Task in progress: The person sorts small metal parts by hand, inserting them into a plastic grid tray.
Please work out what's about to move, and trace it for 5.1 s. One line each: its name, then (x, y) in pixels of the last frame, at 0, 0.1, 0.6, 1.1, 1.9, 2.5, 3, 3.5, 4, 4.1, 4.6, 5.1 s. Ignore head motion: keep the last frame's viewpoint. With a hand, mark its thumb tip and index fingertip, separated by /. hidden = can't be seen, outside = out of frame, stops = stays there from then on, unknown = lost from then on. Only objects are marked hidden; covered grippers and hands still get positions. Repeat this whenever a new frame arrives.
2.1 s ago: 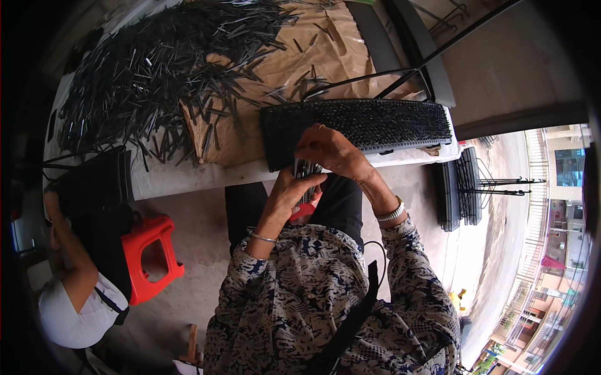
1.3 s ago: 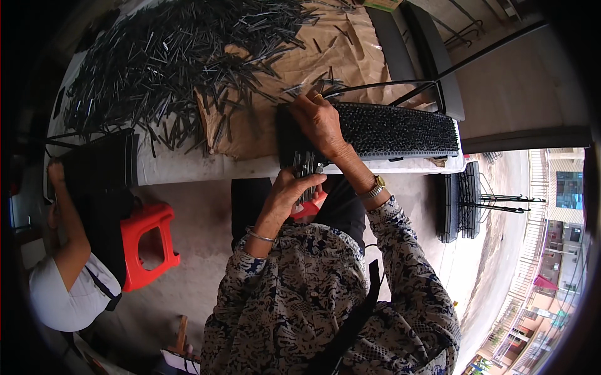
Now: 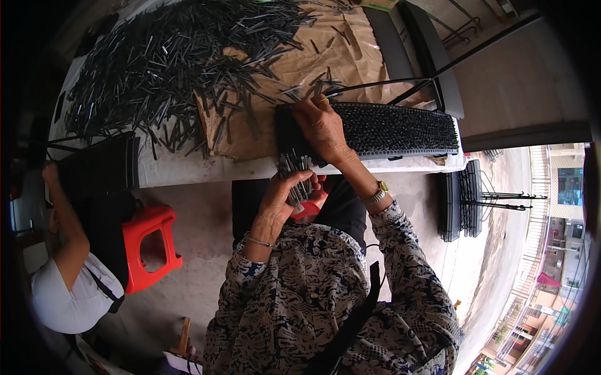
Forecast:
bundle of thin metal strips: (296, 175) (294, 176) (298, 174) (292, 172) (284, 174) (285, 174) (285, 176) (281, 176) (277, 163) (276, 163) (284, 168) (287, 164)
left hand: (309, 171)/(311, 166) (305, 172)/(308, 166) (311, 175)/(312, 173) (298, 165)/(302, 164) (290, 162)/(296, 161) (289, 161)/(295, 162) (291, 164)/(296, 163) (289, 163)/(290, 163) (284, 150)/(286, 150) (285, 152)/(286, 151) (293, 156)/(295, 157) (292, 147)/(298, 148)
right hand: (298, 113)/(300, 106) (301, 118)/(303, 112) (304, 143)/(304, 143) (309, 106)/(312, 103) (310, 116)/(312, 115) (294, 110)/(298, 109) (297, 155)/(296, 154) (307, 108)/(313, 104) (303, 101)/(306, 99) (301, 103)/(304, 100) (297, 149)/(297, 147) (308, 94)/(311, 91)

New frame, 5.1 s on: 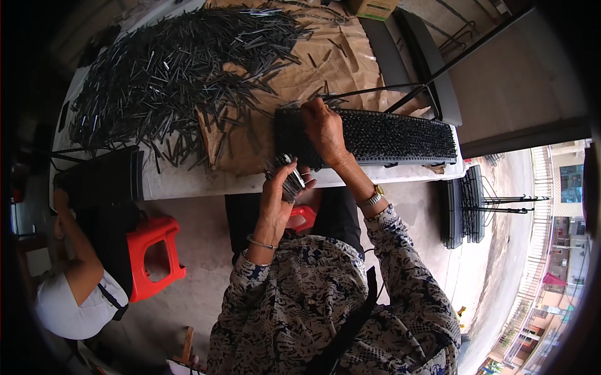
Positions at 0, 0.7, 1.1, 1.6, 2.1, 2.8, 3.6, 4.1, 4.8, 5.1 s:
left hand: (291, 162)/(297, 162) (298, 165)/(302, 163) (296, 164)/(299, 163) (298, 164)/(299, 162) (302, 162)/(306, 161) (301, 164)/(305, 168) (301, 167)/(306, 172) (302, 166)/(307, 171) (304, 165)/(308, 165) (307, 163)/(312, 163)
right hand: (305, 109)/(309, 106) (302, 157)/(300, 156) (312, 109)/(313, 107) (299, 160)/(299, 158) (305, 153)/(304, 155) (317, 108)/(316, 106) (312, 115)/(311, 110) (311, 116)/(311, 110) (313, 153)/(312, 151) (330, 111)/(334, 107)

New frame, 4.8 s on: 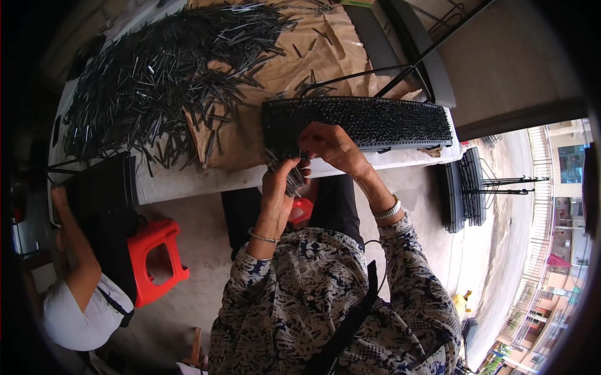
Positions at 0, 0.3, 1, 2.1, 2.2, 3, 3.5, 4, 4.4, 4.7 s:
left hand: (295, 157)/(299, 156) (298, 154)/(303, 154) (298, 156)/(300, 156) (299, 157)/(302, 156) (297, 157)/(299, 155) (303, 156)/(304, 155) stops
right hand: (303, 143)/(302, 142) (318, 100)/(322, 96) (307, 109)/(311, 105) (312, 107)/(315, 102) (303, 134)/(304, 128) (316, 130)/(315, 128) (324, 98)/(329, 96) (315, 96)/(317, 95) (316, 98)/(319, 96) (312, 103)/(310, 98)

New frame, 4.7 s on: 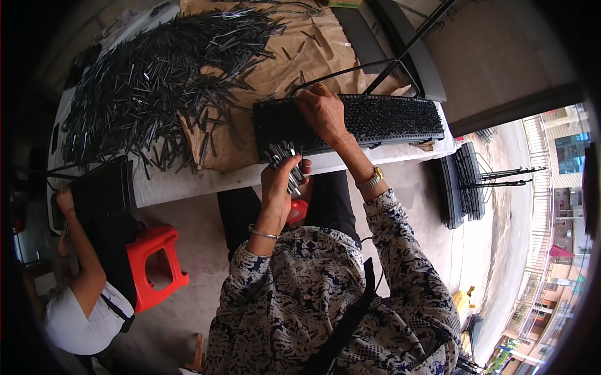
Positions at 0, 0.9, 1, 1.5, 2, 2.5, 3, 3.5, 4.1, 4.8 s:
right hand: (301, 102)/(300, 97) (302, 127)/(306, 122) (301, 149)/(301, 146) (321, 98)/(324, 97) (312, 116)/(314, 110) (318, 124)/(318, 122) (321, 102)/(323, 99) (311, 110)/(312, 105) (306, 151)/(305, 153) (312, 145)/(311, 148)

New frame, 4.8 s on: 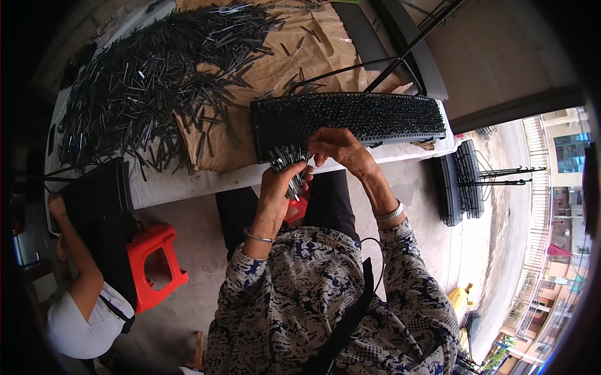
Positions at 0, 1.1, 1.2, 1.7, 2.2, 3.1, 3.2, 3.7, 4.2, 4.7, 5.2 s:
right hand: (311, 145)/(310, 147) (331, 109)/(330, 108) (329, 108)/(327, 105) (323, 106)/(324, 105) (317, 111)/(315, 107) (329, 112)/(330, 110) (324, 113)/(326, 113) (310, 158)/(307, 152) (313, 159)/(311, 157) (313, 158)/(312, 153) (313, 156)/(310, 152)

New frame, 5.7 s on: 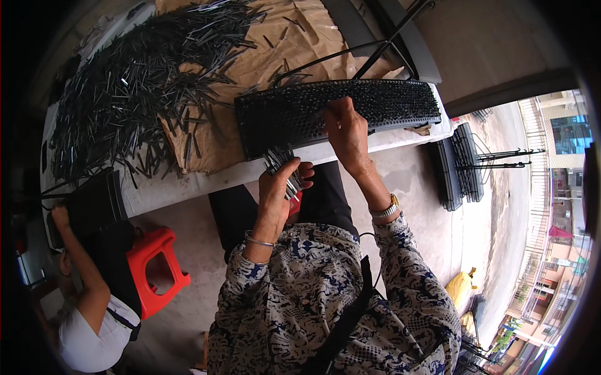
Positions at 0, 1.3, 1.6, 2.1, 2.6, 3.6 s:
bundle of thin metal strips: (283, 169) (273, 179) (270, 183) (251, 205) (226, 238) (220, 299)
left hand: (296, 159)/(298, 159) (283, 165)/(286, 168) (279, 170)/(284, 172) (254, 190)/(260, 192) (229, 230)/(236, 232) (221, 291)/(224, 285)
right hand: (329, 110)/(332, 108) (346, 173)/(344, 180) (370, 241)/(368, 246) (368, 289)/(364, 287) (355, 300)/(352, 301) (339, 311)/(335, 308)

